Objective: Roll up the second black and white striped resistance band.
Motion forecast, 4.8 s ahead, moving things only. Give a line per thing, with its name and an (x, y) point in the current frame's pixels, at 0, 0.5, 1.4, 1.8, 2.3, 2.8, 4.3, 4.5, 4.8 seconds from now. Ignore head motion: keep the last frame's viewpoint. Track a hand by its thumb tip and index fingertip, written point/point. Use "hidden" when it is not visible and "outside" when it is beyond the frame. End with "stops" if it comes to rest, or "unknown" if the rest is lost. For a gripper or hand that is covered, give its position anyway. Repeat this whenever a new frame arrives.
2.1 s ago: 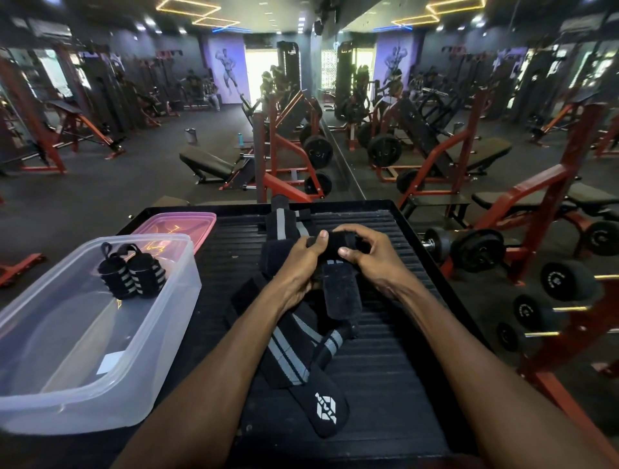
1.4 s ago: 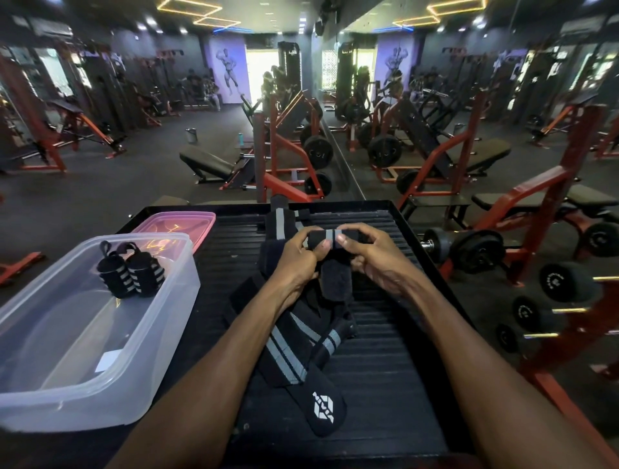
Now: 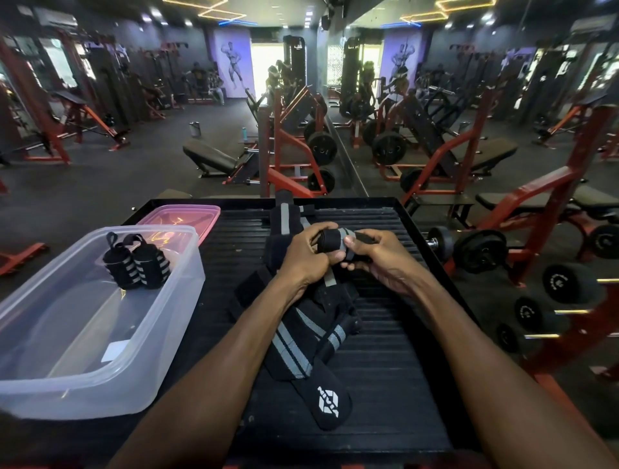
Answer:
black and white striped resistance band: (339, 243) (343, 237) (368, 246) (373, 247) (365, 251) (394, 244) (369, 252) (368, 261) (365, 261)
black and white striped resistance band: (297, 346) (297, 346) (297, 346) (298, 346) (292, 326) (296, 316) (309, 336) stops
left hand: (342, 258)/(339, 229) (344, 254)/(344, 229) (334, 241)/(338, 238) (364, 328)/(340, 313) (341, 276)/(346, 263) (334, 255)/(341, 257) (385, 272)/(375, 226) (380, 274)/(371, 241) (378, 272)/(360, 235)
right hand: (343, 240)/(341, 243) (346, 236)/(345, 236) (357, 256)/(373, 239) (358, 261)/(382, 235) (356, 267)/(366, 245) (377, 250)/(391, 235) (365, 235)/(355, 246) (358, 240)/(349, 255) (358, 243)/(351, 251)

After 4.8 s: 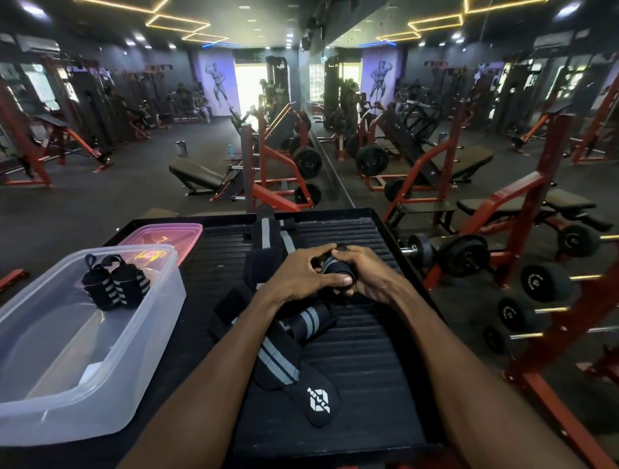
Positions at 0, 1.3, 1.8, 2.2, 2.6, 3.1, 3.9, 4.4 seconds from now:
black and white striped resistance band: (338, 270) (372, 267) stops
black and white striped resistance band: (287, 346) (282, 308) (270, 311) (247, 302) (295, 322) (318, 300) (306, 323) (305, 324)
left hand: (350, 280)/(335, 245) (300, 265)/(288, 272) (293, 271)/(284, 278) (267, 259)/(272, 250) (288, 239)/(289, 248) (324, 293)/(325, 305) (302, 248)/(293, 259) (302, 267)/(302, 260)
right hand: (333, 254)/(327, 261) (310, 296)/(301, 287) (325, 313)/(320, 305) (328, 303)/(314, 297) (282, 290)/(284, 261) (329, 249)/(321, 239) (323, 261)/(312, 250) (314, 241)/(313, 257)

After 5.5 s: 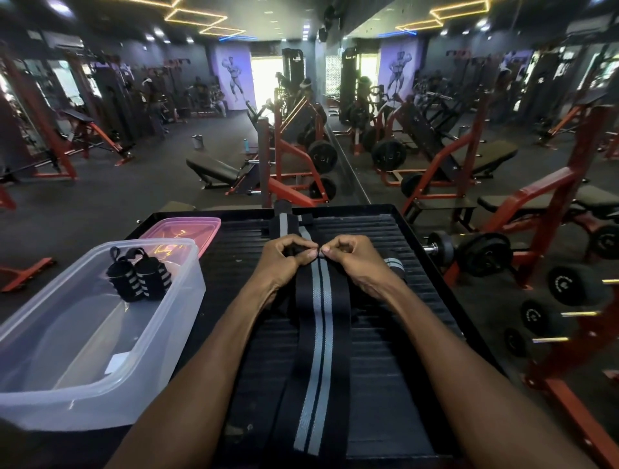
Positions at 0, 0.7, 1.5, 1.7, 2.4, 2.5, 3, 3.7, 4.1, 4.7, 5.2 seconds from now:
black and white striped resistance band: (322, 319) (324, 317) (327, 310) (321, 306) (320, 308) (316, 307) (319, 299) (313, 290) (312, 287) (322, 285) (315, 284)
left hand: (317, 253)/(317, 245) (315, 246)/(315, 247) (318, 249)/(317, 242) (316, 247)/(316, 246) (317, 256)/(318, 247) (317, 256)/(317, 245) (316, 249)/(314, 248) (315, 244)/(313, 242) (313, 245)/(313, 239) (313, 244)/(316, 233) (312, 250)/(312, 236)
right hand: (323, 249)/(321, 253) (321, 251)/(320, 245) (324, 248)/(321, 250) (323, 247)/(321, 250) (320, 252)/(319, 253) (320, 249)/(317, 258) (321, 239)/(317, 245) (324, 244)/(321, 241) (321, 239)/(322, 246) (331, 232)/(328, 242) (321, 240)/(319, 244)

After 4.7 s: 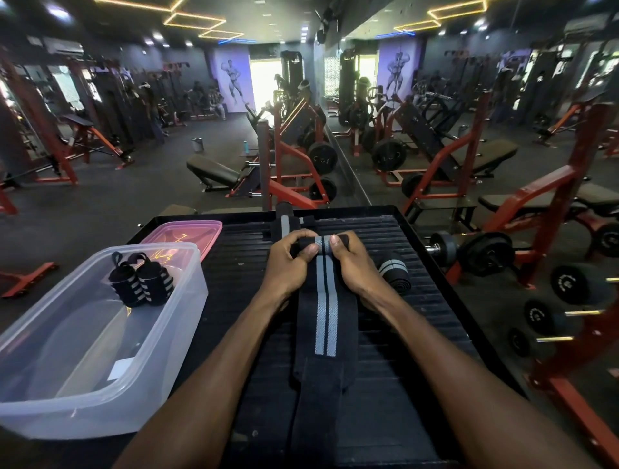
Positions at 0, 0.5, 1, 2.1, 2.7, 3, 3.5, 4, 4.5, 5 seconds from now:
black and white striped resistance band: (325, 288) (318, 287) (320, 284) (321, 266) (317, 261) (319, 255) (325, 250) (327, 249) (327, 248) (327, 243)
left hand: (315, 247)/(318, 235) (314, 253)/(314, 238) (320, 256)/(316, 245) (320, 244)/(321, 238) (312, 239)/(316, 241) (315, 233)/(316, 238) (315, 239)/(320, 239) (323, 241)/(325, 238) stops
right hand: (333, 234)/(330, 244) (323, 243)/(322, 247) (328, 246)/(323, 243) (327, 240)/(329, 230) (325, 233)/(323, 234) (326, 244)/(327, 232) (329, 244)/(327, 236) (331, 242)/(330, 238) (331, 239)/(331, 240) (331, 249)/(332, 231)

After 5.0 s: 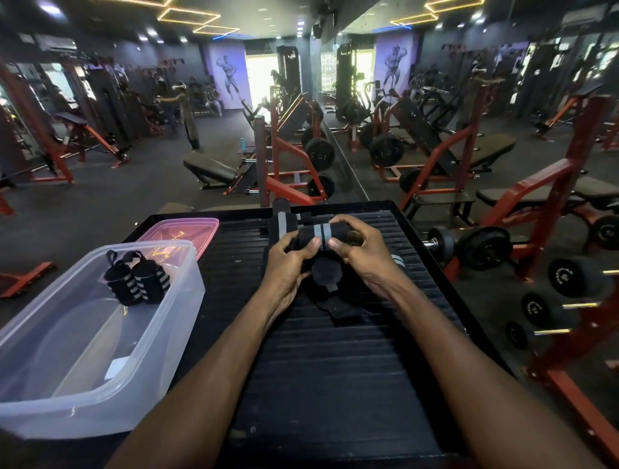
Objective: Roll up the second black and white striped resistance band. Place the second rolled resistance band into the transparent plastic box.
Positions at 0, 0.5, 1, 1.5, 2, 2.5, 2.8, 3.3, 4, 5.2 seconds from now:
black and white striped resistance band: (324, 239) (321, 244) (324, 246) (325, 247) (341, 237) (354, 247) (347, 249) (311, 252) (115, 249) (66, 309)
left hand: (319, 240)/(316, 234) (320, 249)/(314, 233) (321, 254)/(316, 234) (318, 256)/(322, 233) (318, 249)/(305, 230) (337, 274)/(344, 270) (328, 254)/(332, 249) (290, 250)/(294, 239) (92, 238)/(103, 238) (64, 277)/(79, 263)
right hand: (328, 244)/(329, 227) (326, 237)/(325, 232) (321, 249)/(324, 242) (321, 256)/(324, 244) (332, 246)/(342, 236) (344, 254)/(363, 239) (336, 243)/(349, 235) (291, 251)/(302, 239) (141, 259)/(143, 238) (91, 295)/(93, 277)

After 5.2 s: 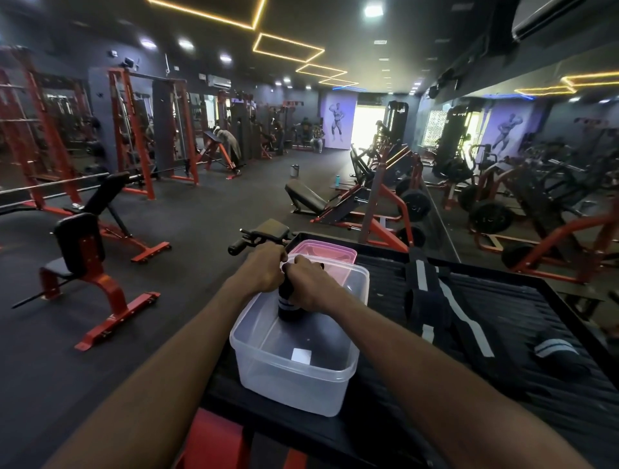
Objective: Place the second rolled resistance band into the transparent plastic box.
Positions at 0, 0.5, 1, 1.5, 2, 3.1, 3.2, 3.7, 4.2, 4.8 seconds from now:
black and white striped resistance band: (560, 356) (560, 356) (510, 331) (516, 328) (424, 261) (335, 249) (334, 249) (326, 287) (319, 302) (313, 302)
black and white striped resistance band: (289, 298) (306, 301) stops
left hand: (275, 271)/(282, 263) (336, 249)/(339, 249) (442, 304)/(442, 303) (453, 304)/(455, 305) (418, 258)/(419, 237) (329, 252)/(329, 255) (327, 256)/(325, 252) (310, 281)/(308, 275) (301, 283)/(301, 274) (298, 296)/(296, 285)
right hand: (292, 291)/(292, 277) (370, 258)/(368, 259) (508, 323)/(529, 310) (505, 320)/(540, 303) (423, 267)/(416, 253) (334, 261)/(343, 248) (334, 262)/(343, 248) (325, 293)/(331, 277) (320, 302)/(326, 280) (303, 294)/(320, 274)

